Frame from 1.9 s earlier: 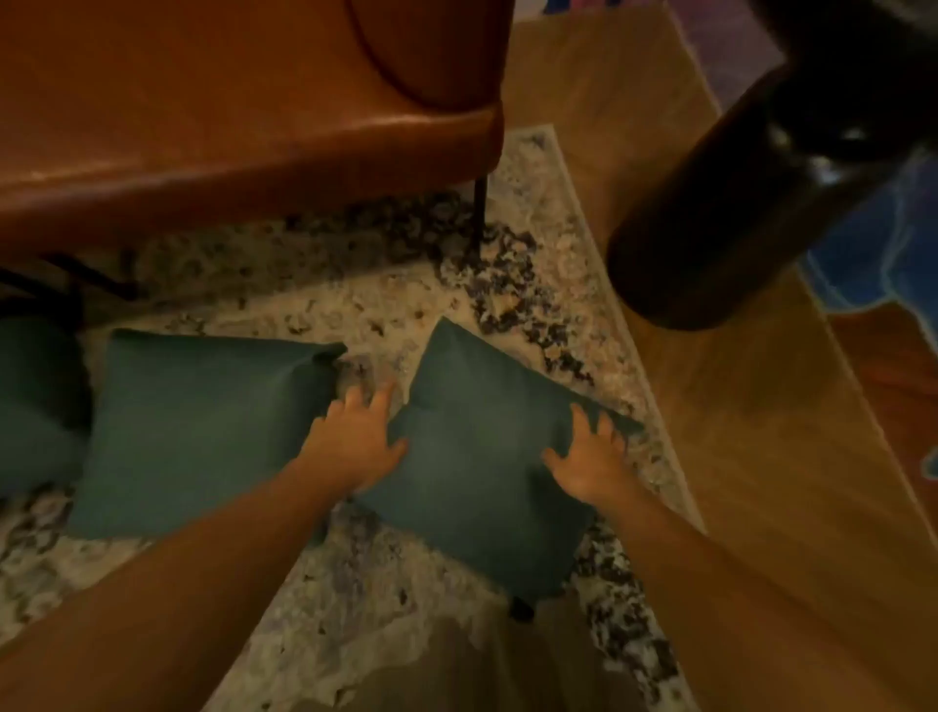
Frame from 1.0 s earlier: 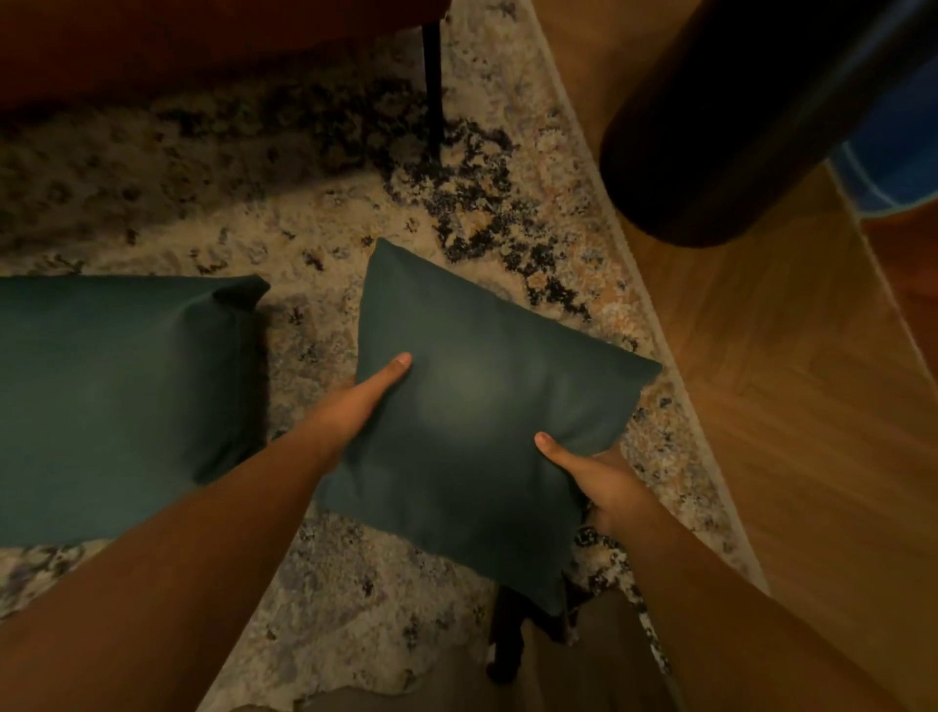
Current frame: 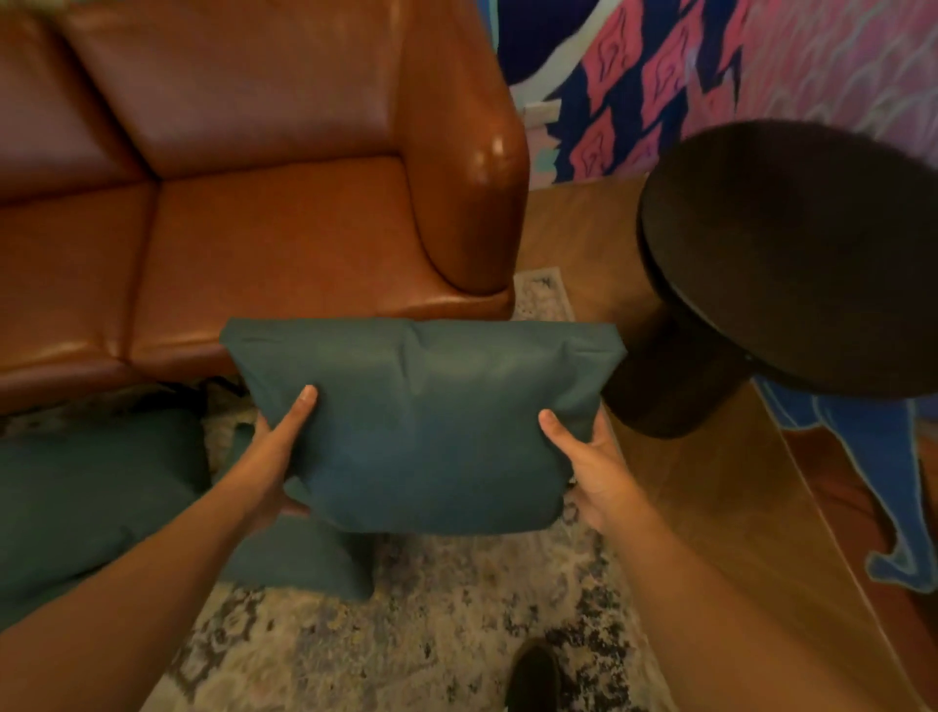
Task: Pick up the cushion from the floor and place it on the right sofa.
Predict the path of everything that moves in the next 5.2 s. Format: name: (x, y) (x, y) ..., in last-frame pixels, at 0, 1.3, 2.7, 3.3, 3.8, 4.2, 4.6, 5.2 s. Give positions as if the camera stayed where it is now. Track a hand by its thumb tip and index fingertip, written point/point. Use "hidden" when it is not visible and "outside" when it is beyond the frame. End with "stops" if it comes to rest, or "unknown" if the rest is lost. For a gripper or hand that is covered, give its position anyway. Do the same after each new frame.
teal cushion: (429, 423) (192, 116) (309, 110) (311, 106) (318, 111) stops
left hand: (312, 383)/(291, 382) outside/(18, 52) (214, 15)/(193, 42) (229, 9)/(177, 28) (174, 39)/(115, 19) (81, 52)/(15, 27) (48, 75)/outside outside
right hand: (537, 417)/(554, 390) outside/(341, 28) (368, 39)/(392, 29) (357, 38)/(403, 14) (319, 36)/(339, 12) (221, 31)/(249, 8) (167, 44)/(202, 23) (110, 208)/(144, 180)

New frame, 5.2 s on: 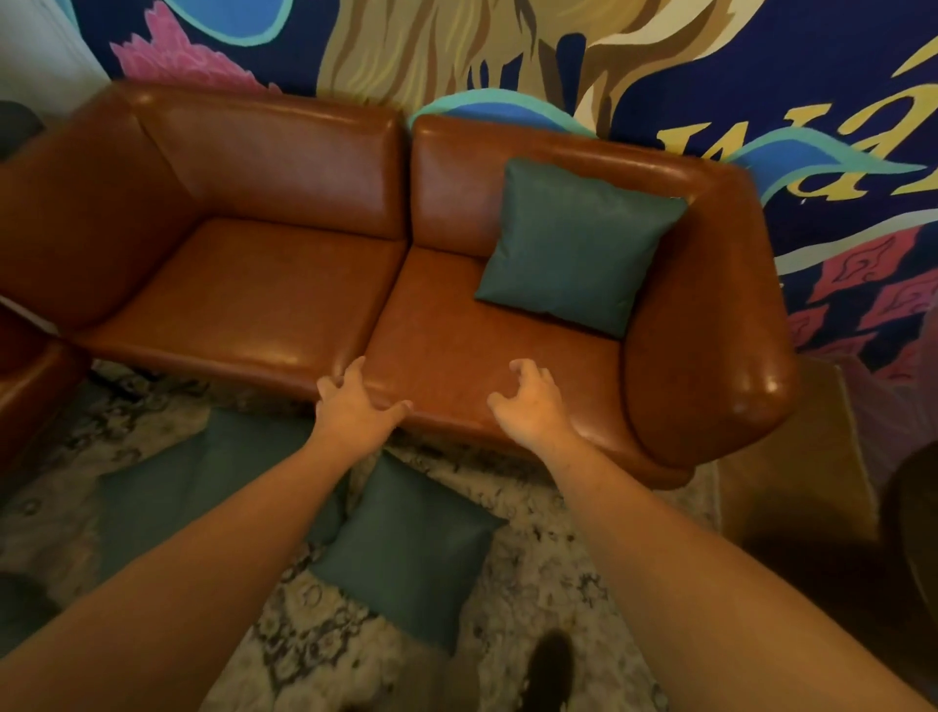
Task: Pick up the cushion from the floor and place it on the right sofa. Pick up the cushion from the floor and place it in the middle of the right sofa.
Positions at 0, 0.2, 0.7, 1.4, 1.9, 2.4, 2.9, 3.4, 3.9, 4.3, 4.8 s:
teal cushion: (410, 549) (410, 549) (410, 549) (410, 549) (423, 545) (427, 557) (401, 523) (393, 488) (382, 428) (371, 422) (375, 382)
left hand: (409, 402)/(359, 359) (357, 446)/(313, 398) (325, 510)/(293, 466) (357, 560)/(337, 533) (378, 538)/(343, 523) (367, 555)/(357, 552) (327, 523)/(302, 503) (275, 473)/(280, 471) (265, 453)/(249, 398) (176, 363)/(213, 398) (94, 287)/(162, 328)
right hand: (492, 390)/(509, 361) (438, 439)/(462, 411) (416, 522)/(445, 494) (441, 570)/(470, 545) (452, 546)/(489, 557) (463, 547)/(480, 552) (481, 513)/(470, 524) (484, 493)/(470, 495) (500, 398)/(492, 423) (481, 407)/(492, 385) (557, 318)/(506, 331)

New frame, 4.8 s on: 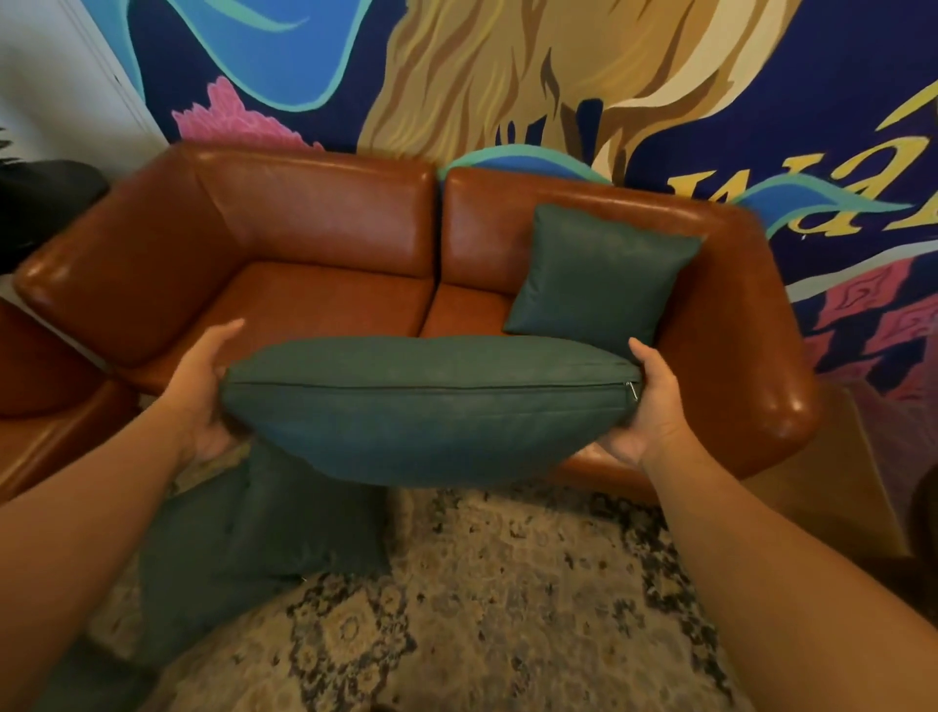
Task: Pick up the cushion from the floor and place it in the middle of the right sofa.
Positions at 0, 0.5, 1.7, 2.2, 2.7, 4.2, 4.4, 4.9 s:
teal cushion: (432, 407) (382, 323) (429, 254) (433, 255) (433, 251) (435, 261) stops
left hand: (248, 323)/(298, 357) (278, 262)/(276, 266) (376, 181)/(355, 193) (399, 199)/(368, 181) (420, 201)/(414, 180) (410, 195)/(401, 173) (383, 196)/(372, 176) (281, 225)/(271, 198)
right hand: (625, 343)/(574, 356) (471, 265)/(487, 272) (492, 207)/(498, 213) (482, 222)/(514, 223) (486, 215)/(517, 207) (462, 206)/(456, 184) (438, 206)/(436, 182) (348, 228)/(359, 195)

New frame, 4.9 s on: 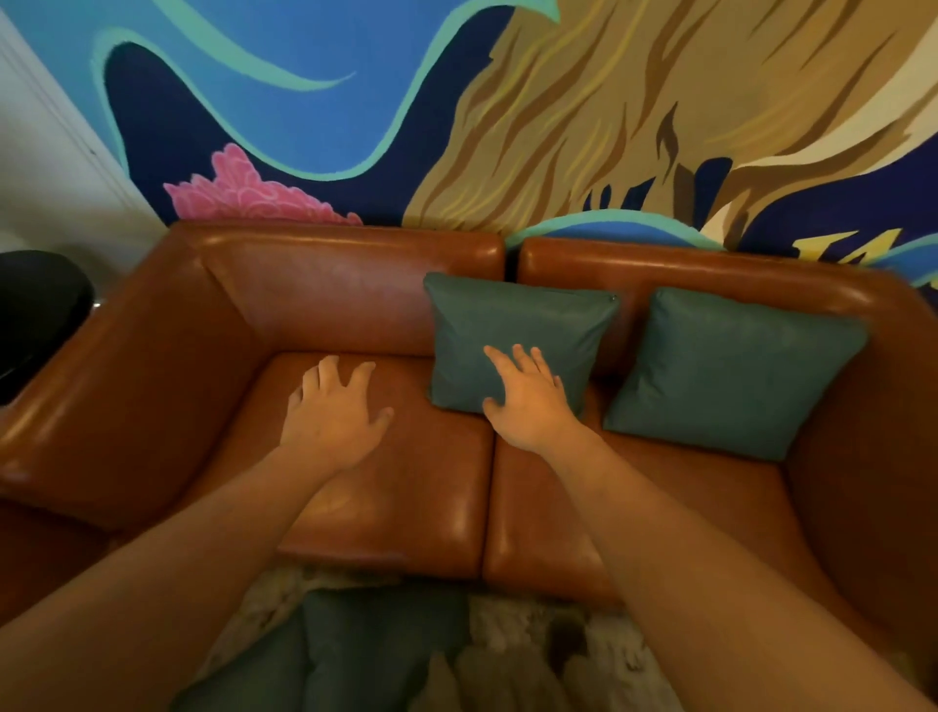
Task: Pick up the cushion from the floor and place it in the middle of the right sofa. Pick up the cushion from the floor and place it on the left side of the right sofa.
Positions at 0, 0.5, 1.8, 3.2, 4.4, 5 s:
teal cushion: (381, 646) (381, 646) (381, 646) (380, 693) (197, 604) (191, 647)
left hand: (392, 406)/(366, 358) (340, 547)/(303, 493) outside/(266, 710) outside outside outside
right hand: (485, 396)/(489, 341) (449, 519)/(456, 450) outside/(460, 676) (443, 693)/outside (380, 662)/(367, 623) (334, 661)/(358, 600)

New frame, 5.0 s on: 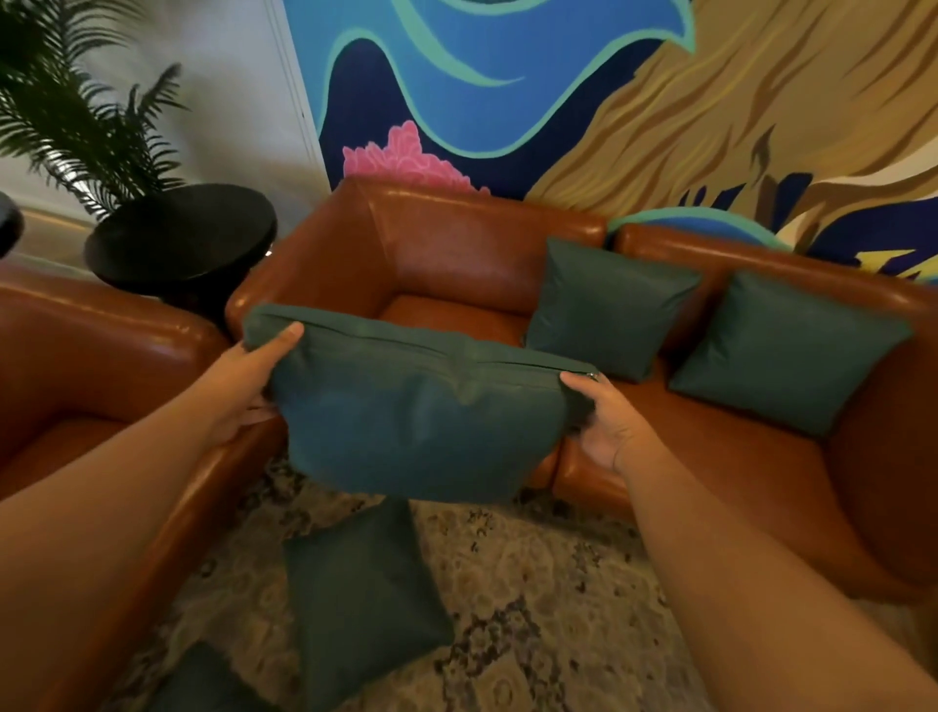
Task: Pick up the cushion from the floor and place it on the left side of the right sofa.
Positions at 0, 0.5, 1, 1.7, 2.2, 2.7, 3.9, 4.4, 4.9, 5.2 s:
teal cushion: (418, 408) (473, 350) (529, 288) (459, 250) (444, 252) (444, 257) stops
left hand: (301, 319)/(291, 328) (381, 256)/(369, 274) (460, 210)/(447, 228) (407, 181)/(398, 198) (402, 189)/(395, 205) (406, 208)/(396, 211) (432, 212)/(419, 194) (431, 230)/(407, 212) (366, 306)/(329, 295) (312, 371)/(270, 365)
right hand: (556, 378)/(558, 365) (604, 303)/(609, 314) (651, 238)/(640, 258) (537, 219)/(547, 231) (511, 223)/(528, 233) (496, 231)/(523, 222) (493, 225)/(499, 207) (493, 228)/(493, 209) (438, 277)/(432, 256) (397, 346)/(391, 322)

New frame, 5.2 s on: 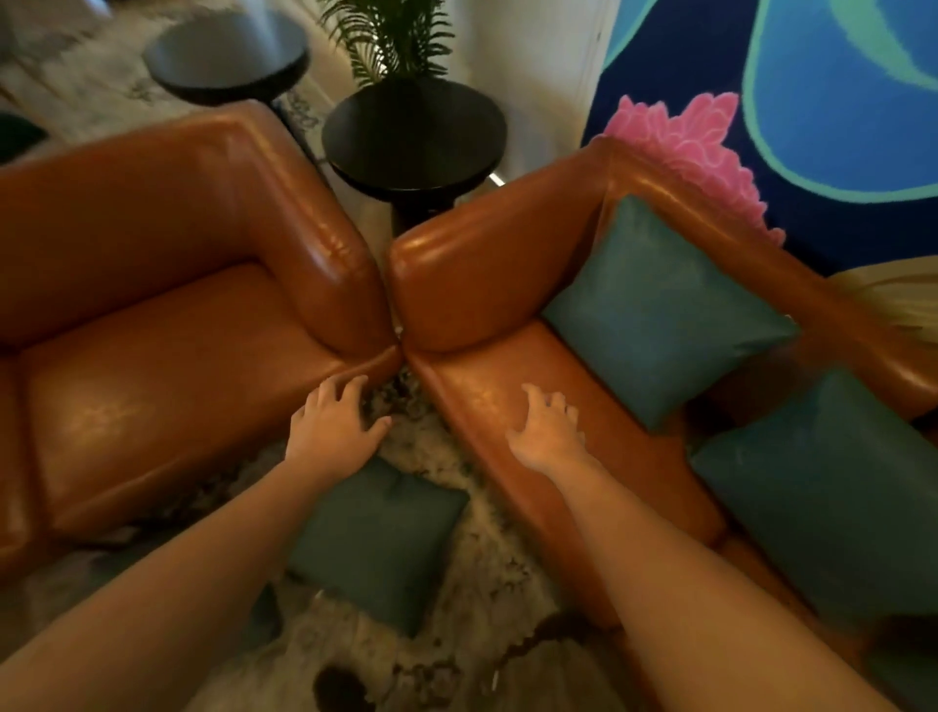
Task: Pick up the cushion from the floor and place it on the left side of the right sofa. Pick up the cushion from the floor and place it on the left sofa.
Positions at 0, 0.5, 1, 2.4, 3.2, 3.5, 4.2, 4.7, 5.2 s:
teal cushion: (378, 540) (378, 540) (378, 540) (329, 511) (131, 479) (137, 430) (125, 282) (49, 237) (60, 209)
left hand: (392, 413)/(362, 372) (262, 493)/(241, 456) (309, 513)/(286, 491) (248, 484)/(249, 505) outside outside outside outside outside
right hand: (509, 427)/(525, 385) (395, 513)/(425, 478) (411, 537)/(433, 511) (386, 477)/(407, 474) (190, 391)/(273, 375) (194, 329)/(290, 318) (203, 191)/(244, 196) (110, 147)/(149, 170) (115, 134)/(150, 157)

